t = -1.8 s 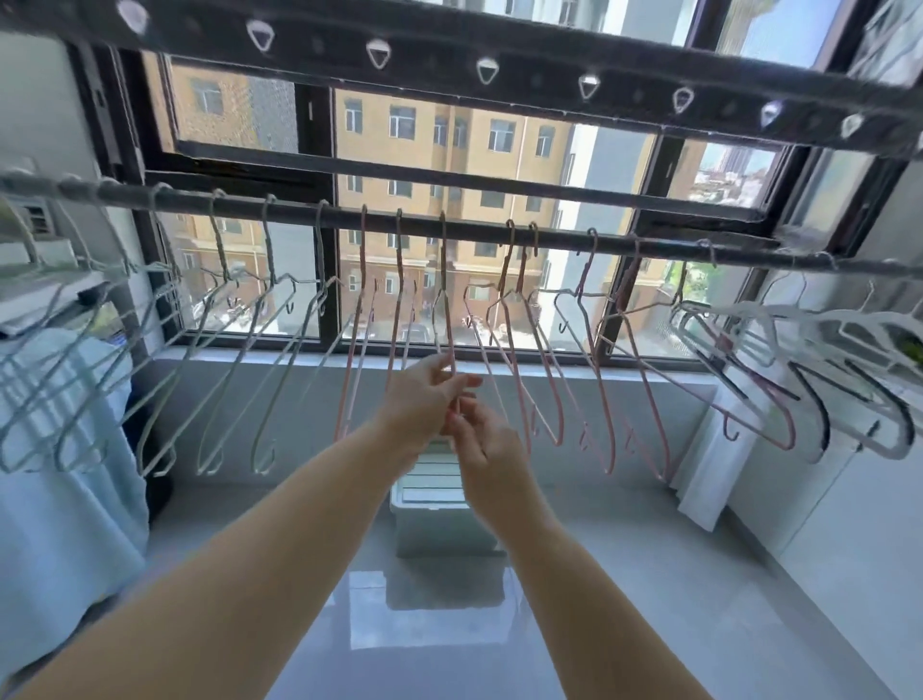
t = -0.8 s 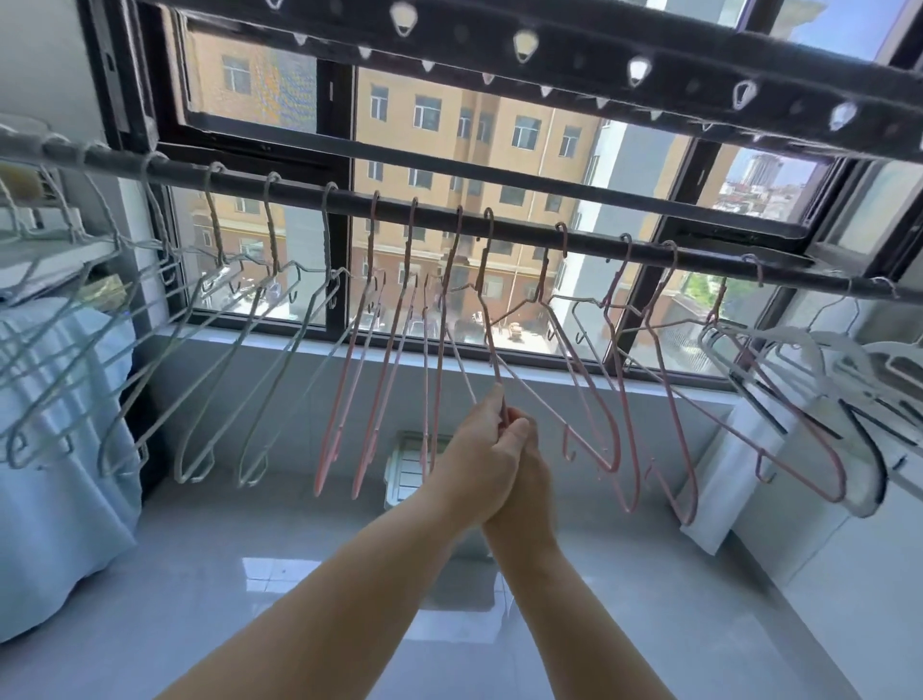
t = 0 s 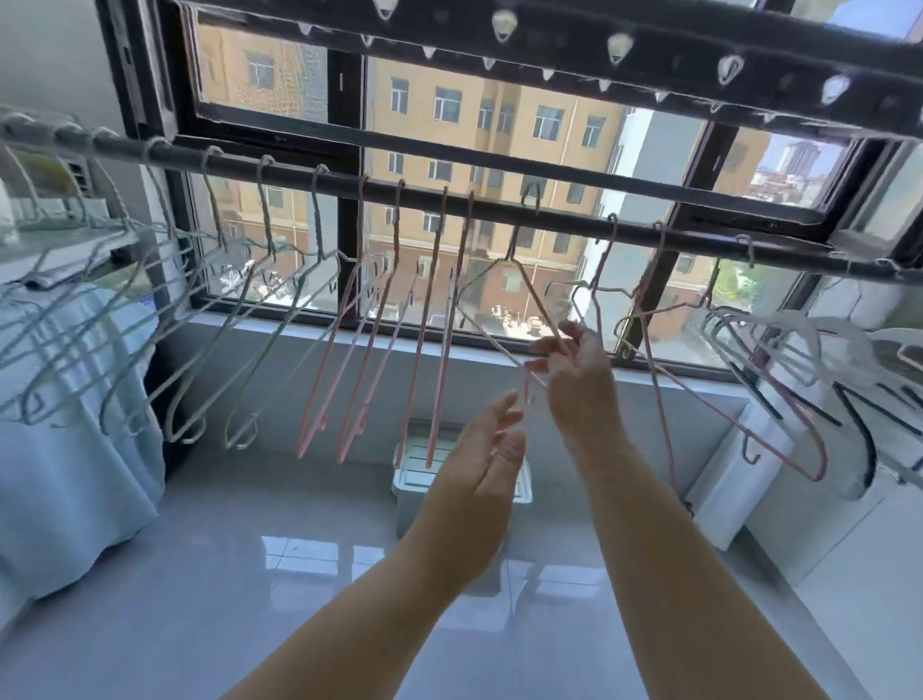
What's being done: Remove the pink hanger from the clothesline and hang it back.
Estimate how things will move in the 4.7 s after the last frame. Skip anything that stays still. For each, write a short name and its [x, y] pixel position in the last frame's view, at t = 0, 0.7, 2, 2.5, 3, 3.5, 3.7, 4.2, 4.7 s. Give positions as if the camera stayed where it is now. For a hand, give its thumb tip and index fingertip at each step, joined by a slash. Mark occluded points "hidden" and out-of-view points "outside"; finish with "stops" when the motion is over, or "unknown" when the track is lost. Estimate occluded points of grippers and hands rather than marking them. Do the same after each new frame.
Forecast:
pink wire hanger: [519, 318] [486, 624] [540, 513] [577, 351] [514, 355] [509, 370] stops
pink wire hanger: [598, 332] [598, 332] [598, 332] [598, 332] [598, 332] [585, 362] [592, 359] [582, 356] [576, 379]
pink wire hanger: [652, 397] [652, 397] [652, 397] [652, 397] [652, 397] [652, 397] [652, 397] [652, 397] [616, 376]
left hand: [525, 433]/[533, 388] [428, 629]/[412, 572] [542, 502]/[547, 482] [595, 364]/[601, 338] [543, 383]/[534, 347] [605, 400]/[601, 395] [592, 387]/[600, 373] [606, 394]/[608, 379] [671, 423]/[644, 369]
right hand: [555, 352]/[547, 328] [567, 638]/[558, 620] outside [604, 471]/[548, 501] [522, 444]/[524, 411] [594, 447]/[568, 431] [597, 444]/[559, 414] [663, 433]/[663, 392] [642, 444]/[628, 477]

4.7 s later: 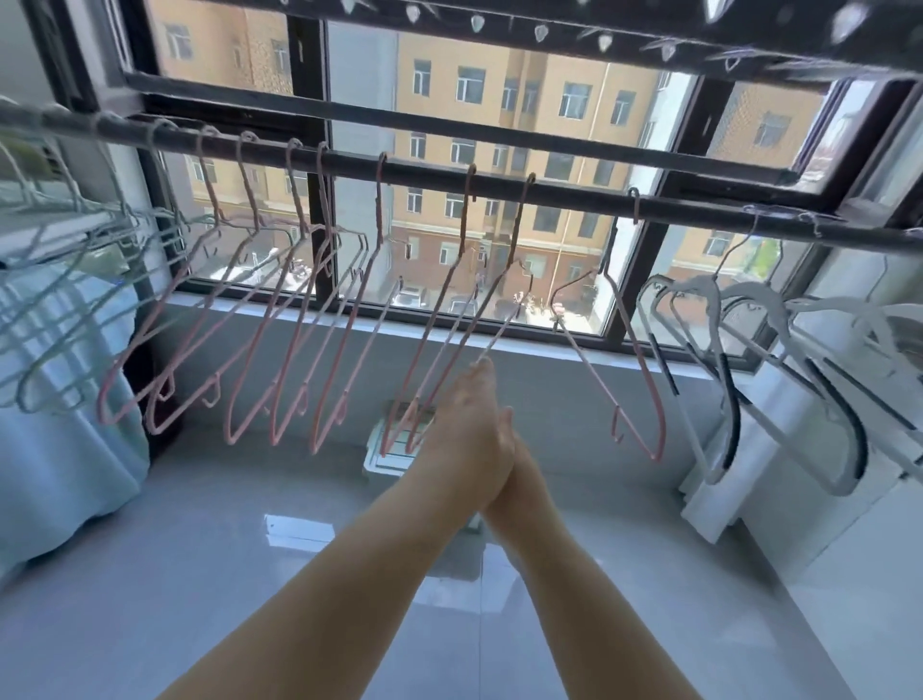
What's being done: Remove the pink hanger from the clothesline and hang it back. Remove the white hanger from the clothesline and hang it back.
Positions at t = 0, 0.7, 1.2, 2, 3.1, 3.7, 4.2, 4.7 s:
pink wire hanger: [473, 346] [501, 362] stops
pink wire hanger: [617, 361] [623, 335] [590, 453] [561, 496] [670, 381] [579, 366] stops
left hand: [503, 397]/[487, 338] [618, 451]/[627, 399] [574, 493]/[558, 440] [522, 512]/[543, 510] [711, 434]/[707, 390] [632, 395]/[596, 348] [716, 425]/[718, 381] [746, 428]/[753, 362]
right hand: [470, 420]/[453, 456] [681, 394]/[664, 343] [649, 488]/[635, 452] [728, 616]/[707, 600] [708, 492]/[672, 479] [715, 414]/[706, 377] [707, 439]/[685, 406] [814, 434]/[819, 394]

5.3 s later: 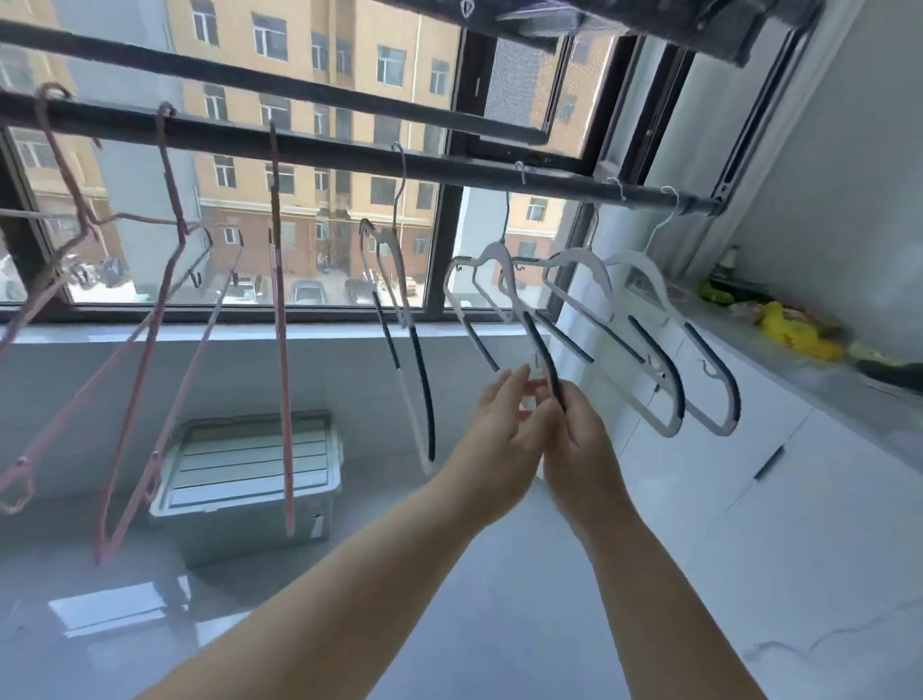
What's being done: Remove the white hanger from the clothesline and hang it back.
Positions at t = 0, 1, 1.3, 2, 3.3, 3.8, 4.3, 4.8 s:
white hanger with black grips: [508, 332] [537, 458] [554, 506] [536, 435] [589, 337] [635, 341] stops
white hanger with black grips: [613, 339] [613, 339] [613, 339] [613, 339] [613, 339] [615, 302] [592, 395] [589, 514]
left hand: [550, 401]/[536, 361] [417, 466]/[391, 423] [411, 525]/[391, 522] [517, 497]/[518, 538] [613, 417]/[575, 384] [677, 330]/[652, 309] [639, 397]/[597, 360] [562, 508]/[553, 514]
right hand: [534, 389]/[511, 389] [694, 474]/[645, 470] [688, 475]/[681, 490] [555, 490]/[536, 480] [589, 345]/[578, 321] [654, 349]/[630, 341] [644, 407]/[643, 421] [714, 478]/[710, 480]

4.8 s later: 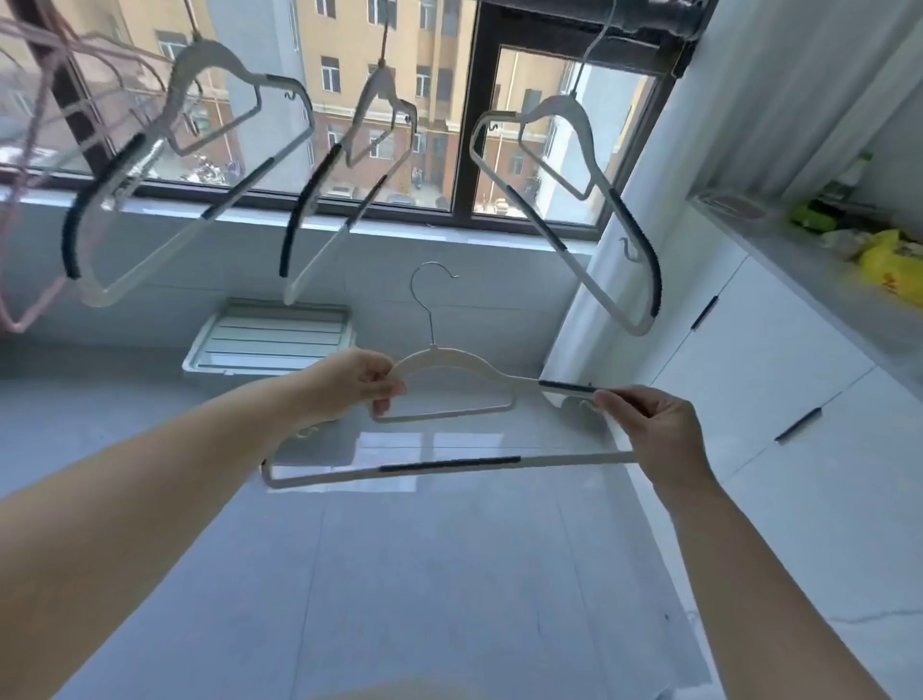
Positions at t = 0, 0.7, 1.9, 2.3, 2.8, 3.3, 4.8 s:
white hanger with black grips: [350, 180] [350, 180] [350, 180] [350, 180] [350, 180] [350, 180] [371, 183]
white hanger with black grips: [454, 411] [464, 366] [508, 156] [503, 181] [498, 160] [497, 192] [477, 159]
left hand: [404, 393]/[398, 399] [465, 341]/[472, 321] [543, 192]/[558, 174] [521, 236]/[512, 168] [496, 301]/[512, 192] [431, 215]/[451, 116] [376, 280]/[370, 210]
right hand: [596, 393]/[592, 395] [460, 472]/[462, 431] [549, 240]/[525, 252] [578, 203]/[586, 185] [605, 206]/[601, 172] [470, 219]/[504, 204] [481, 175]/[479, 129]

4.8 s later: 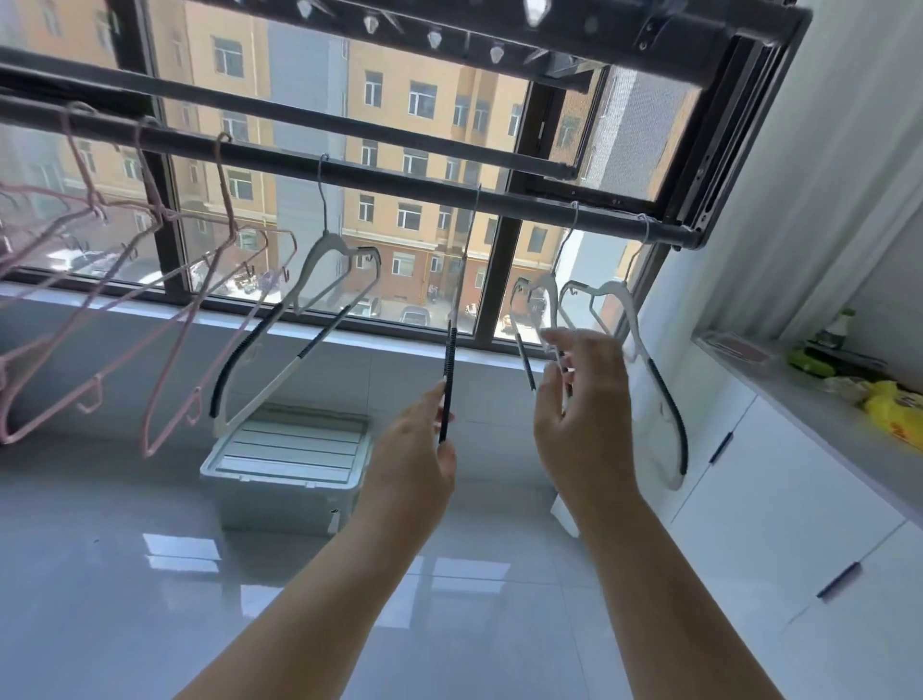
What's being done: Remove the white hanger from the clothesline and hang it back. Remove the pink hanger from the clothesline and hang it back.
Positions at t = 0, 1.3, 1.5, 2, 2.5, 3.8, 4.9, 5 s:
pink wire hanger: [108, 325] [108, 325] [108, 325] [108, 325] [108, 325] [108, 325] [156, 291] [179, 289]
pink wire hanger: [209, 332] [209, 332] [209, 332] [209, 332] [209, 332] [311, 324] [333, 344] [333, 344]
white hanger with black grips: [296, 329] [285, 314] [294, 303] [376, 324] [389, 316] [380, 341] stops
left hand: [447, 431]/[446, 372] [230, 401]/[241, 363] [244, 414]/[281, 402] [346, 411]/[376, 398] [224, 348]/[213, 286] [243, 420]/[268, 374] [55, 428]/[63, 401] [91, 424]/[57, 399]
right hand: [547, 362]/[546, 327] [241, 354]/[255, 350] [269, 338]/[248, 341] [370, 339]/[346, 352] [338, 323]/[372, 295] [270, 356]/[239, 347] [107, 355]/[54, 348] [137, 354]/[87, 342]

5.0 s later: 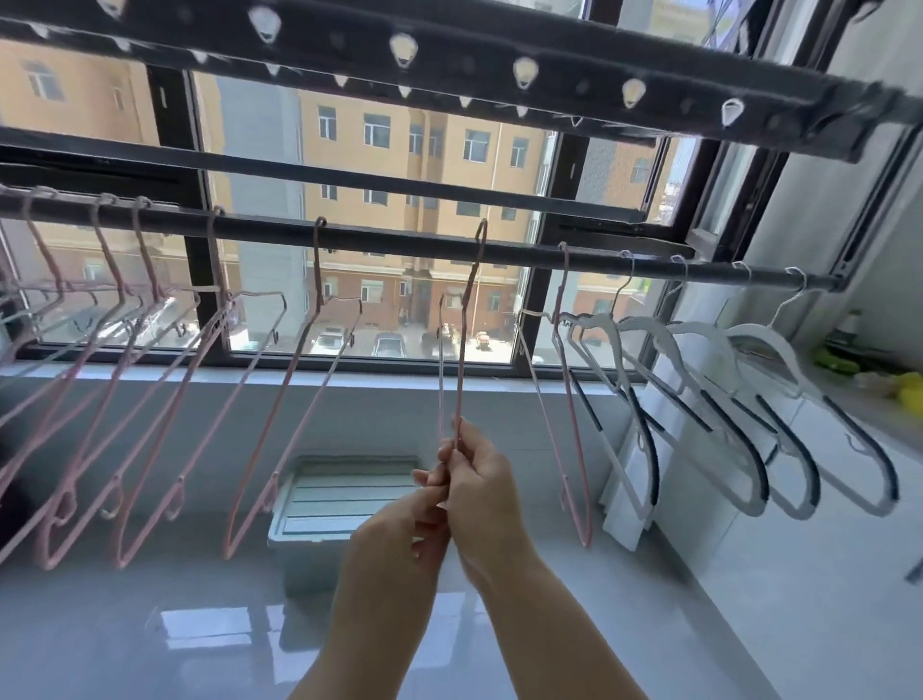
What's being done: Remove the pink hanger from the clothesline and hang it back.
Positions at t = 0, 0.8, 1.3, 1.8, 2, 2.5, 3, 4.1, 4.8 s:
pink wire hanger: [195, 411] [195, 411] [195, 411] [195, 411] [195, 411] [195, 411] [195, 411] [225, 400] [312, 408]
pink wire hanger: [293, 411] [293, 411] [284, 420] [273, 386] [317, 389] [373, 396] [371, 410] [344, 417] [344, 417]
pink wire hanger: [454, 382] [494, 408] [474, 416] stops
left hand: [450, 526]/[481, 513] [505, 550]/[499, 505] [255, 536]/[221, 477] [244, 525]/[284, 524] [296, 519]/[334, 514] [379, 525]/[403, 523] [246, 494]/[229, 428] [166, 530]/[197, 469] [272, 521]/[300, 488]
right hand: [453, 452]/[430, 448] [502, 452]/[518, 415] [265, 480]/[282, 452] [290, 443]/[263, 426] [333, 440]/[302, 430] [383, 453]/[367, 422] [360, 450]/[386, 396] [187, 471]/[158, 449] [281, 461]/[253, 444]

